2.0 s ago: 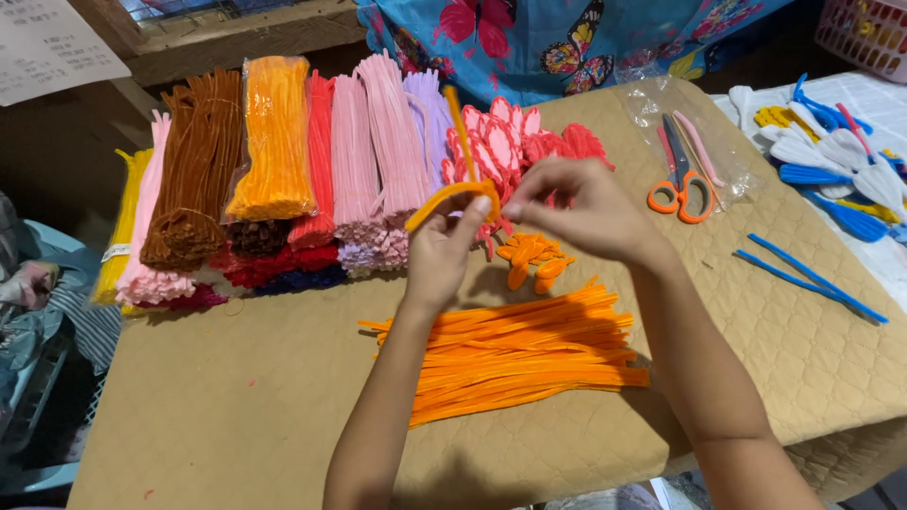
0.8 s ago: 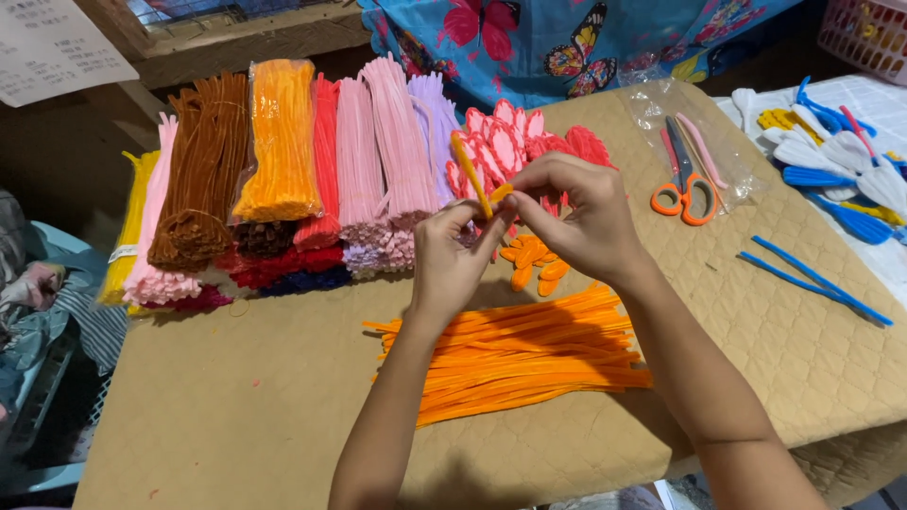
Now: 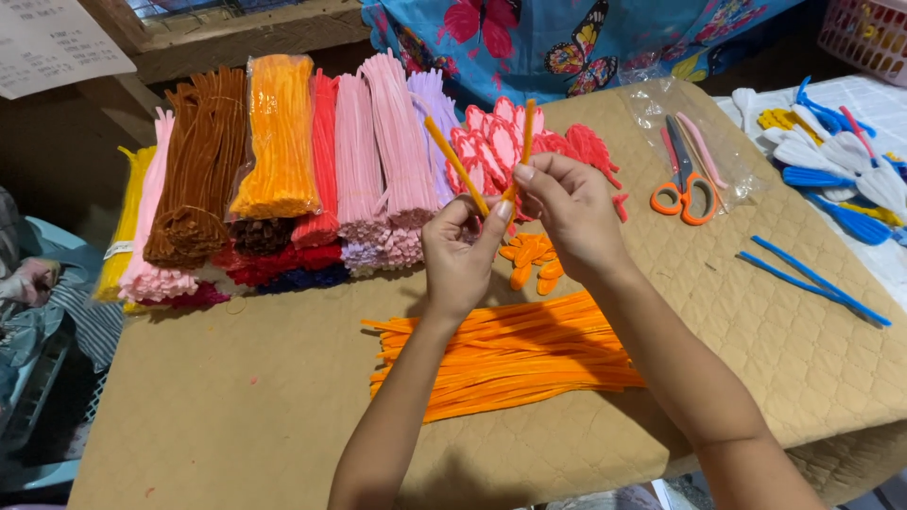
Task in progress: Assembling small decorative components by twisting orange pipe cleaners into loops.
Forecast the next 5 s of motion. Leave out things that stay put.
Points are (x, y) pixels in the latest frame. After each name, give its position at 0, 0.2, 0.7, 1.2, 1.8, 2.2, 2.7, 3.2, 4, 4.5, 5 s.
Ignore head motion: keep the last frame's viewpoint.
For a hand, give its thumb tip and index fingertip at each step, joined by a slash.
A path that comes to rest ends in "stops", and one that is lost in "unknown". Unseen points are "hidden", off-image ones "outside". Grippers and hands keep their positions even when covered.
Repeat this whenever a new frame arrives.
orange pipe cleaner: (495, 210) (483, 205) (523, 254) (522, 246) (529, 254) (516, 245) (502, 197) (487, 192) (465, 199) (453, 201) (465, 208)
left hand: (511, 206)/(512, 209) (501, 205)/(501, 209) (531, 254)/(529, 254) (538, 244)/(534, 234) (535, 262)/(533, 266) (530, 270)/(528, 265) (512, 216)/(506, 208) (484, 196)/(485, 198) (464, 199)/(471, 202) (466, 197)/(469, 204) (482, 205)/(481, 216)
right hand: (513, 169)/(511, 179) (498, 199)/(498, 186) (537, 242)/(531, 228) (569, 158)/(569, 165) (565, 226)/(557, 203) (609, 152)/(568, 131) (528, 176)/(522, 166) (508, 198)/(512, 186) (491, 221)/(480, 217) (506, 206)/(488, 212) (498, 220)/(488, 208)

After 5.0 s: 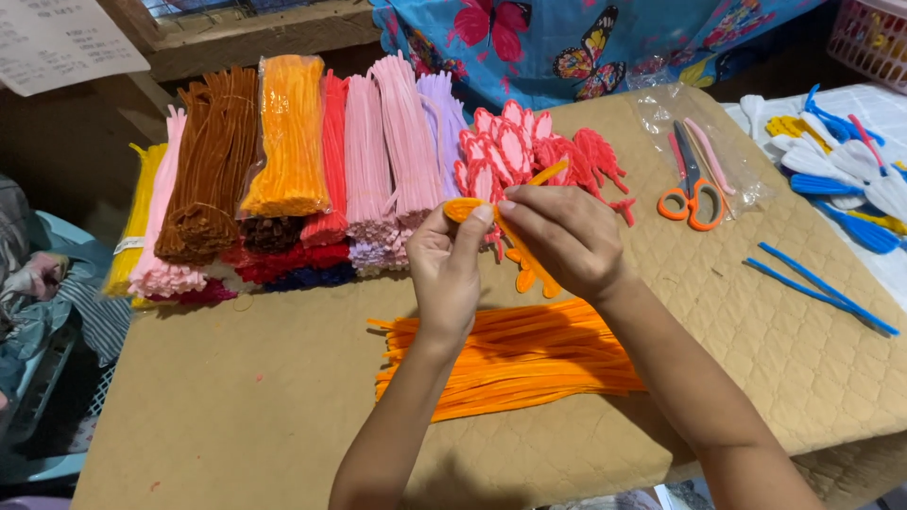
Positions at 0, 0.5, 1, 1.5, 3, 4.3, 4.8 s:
orange pipe cleaner: (475, 210) (470, 210) (490, 210) (508, 187) (506, 222) (497, 206) (512, 190)
left hand: (491, 207)/(490, 218) (488, 207)/(486, 217) (506, 203)/(503, 211) (475, 190)/(447, 154) (498, 219)/(496, 215) (502, 209)/(504, 224) (511, 212)/(514, 203)
right hand: (508, 222)/(498, 210) (515, 195)/(521, 184) (509, 203)/(514, 224) (521, 179)/(527, 183) (512, 218)/(522, 219) (519, 229)/(518, 215) (524, 206)/(526, 202)

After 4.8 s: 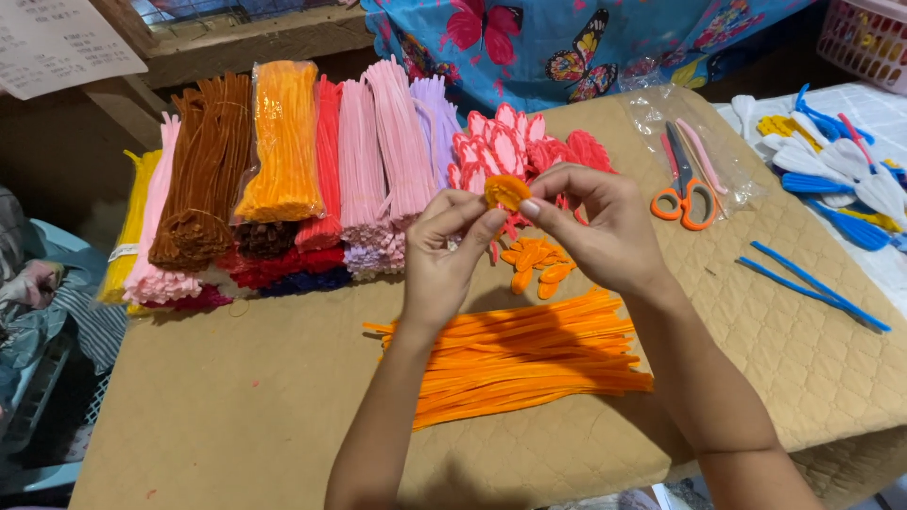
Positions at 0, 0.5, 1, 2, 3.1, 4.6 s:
orange pipe cleaner: (506, 193) (493, 191) (479, 207) (444, 203) (513, 222) (510, 212)
left hand: (505, 214)/(508, 206) (511, 211)/(503, 212) (511, 204)/(506, 227) (473, 194)/(473, 196) (501, 222)/(493, 216) (517, 236)/(509, 235)
right hand: (518, 208)/(520, 204) (509, 212)/(505, 207) (511, 223)/(507, 209) (480, 231)/(500, 207) (523, 221)/(518, 226) (526, 222)/(520, 208)

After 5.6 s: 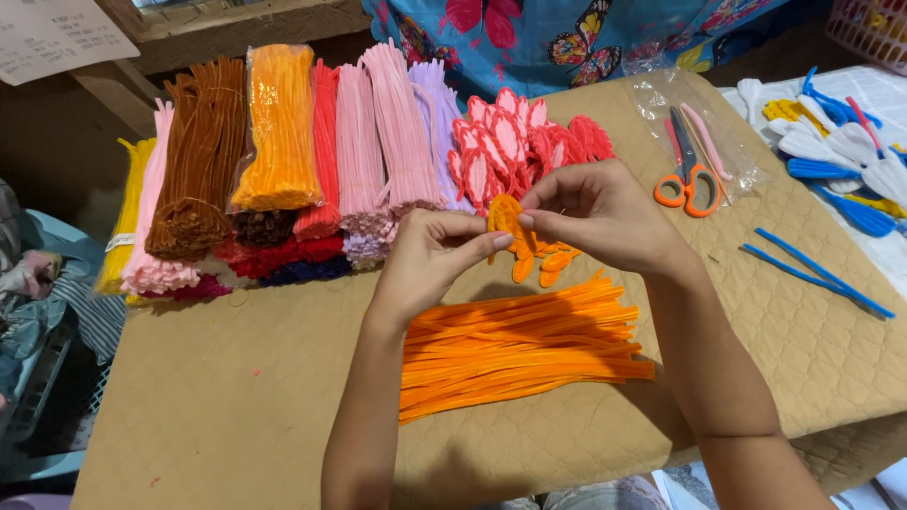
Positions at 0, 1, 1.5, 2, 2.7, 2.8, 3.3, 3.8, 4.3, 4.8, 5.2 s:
orange pipe cleaner: (505, 217) (497, 207) (466, 187) (475, 194) (457, 192) (455, 192) (451, 195) (463, 188) (461, 192) (453, 186) (472, 198)
left hand: (506, 243)/(499, 258) (521, 220)/(509, 218) (488, 187)/(486, 187) (499, 191)/(497, 187) (468, 190)/(470, 179) (466, 194)/(466, 185) (465, 194)/(469, 192) (493, 187)/(491, 192) (488, 185)/(485, 191) (472, 183)/(477, 194) (498, 194)/(493, 200)
right hand: (522, 226)/(517, 218) (515, 219)/(509, 203) (500, 195)/(489, 180) (504, 198)/(503, 189) (499, 202)/(490, 186) (496, 203)/(490, 188) (491, 202)/(485, 193) (505, 188)/(503, 186) (500, 189)/(498, 195) (487, 200)/(484, 183) (507, 201)/(502, 211)

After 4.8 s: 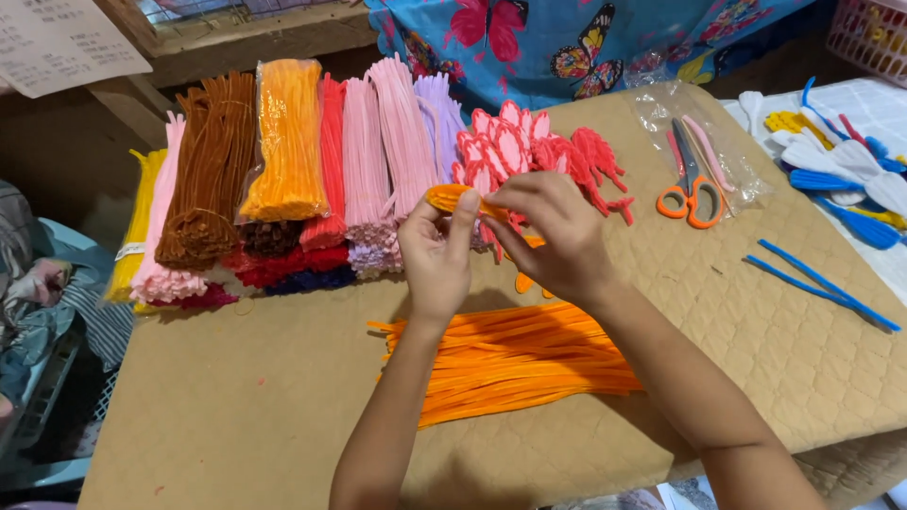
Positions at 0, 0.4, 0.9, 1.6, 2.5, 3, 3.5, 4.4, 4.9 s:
orange pipe cleaner: (456, 200) (475, 212) (459, 203) (466, 208) (443, 202) (455, 211) (468, 218) (492, 184) (550, 271)
left hand: (475, 197)/(481, 208) (501, 208)/(496, 214) (483, 198)/(483, 207) (491, 203)/(486, 211) (464, 195)/(465, 204) (480, 212)/(475, 214) (475, 202)/(475, 204) (477, 201)/(458, 167) unknown
right hand: (490, 214)/(487, 197) (510, 215)/(505, 224) (492, 209)/(489, 208) (504, 207)/(507, 234) (487, 213)/(484, 206) (486, 222)/(474, 226) (478, 242)/(473, 238) (505, 210)/(501, 207) (569, 189)/(564, 188)

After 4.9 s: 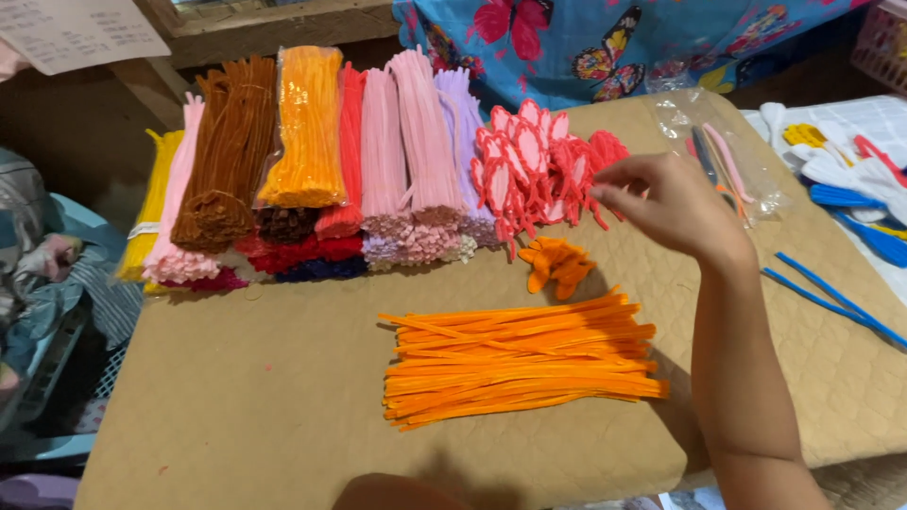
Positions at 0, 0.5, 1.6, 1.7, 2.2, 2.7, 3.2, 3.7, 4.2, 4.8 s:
orange pipe cleaner: hidden hidden (504, 159) (512, 186) (440, 186) (485, 145) (512, 147) (547, 255) (540, 262) (475, 213)
right hand: (595, 190)/(589, 189) (498, 335)/(495, 326) (544, 200)/(540, 183) (530, 213)/(526, 200) (536, 213)/(530, 205) (621, 124)/(616, 138) (646, 120)/(639, 112) (554, 165)/(574, 141) (526, 204)/(552, 182) (473, 241)/(490, 194)

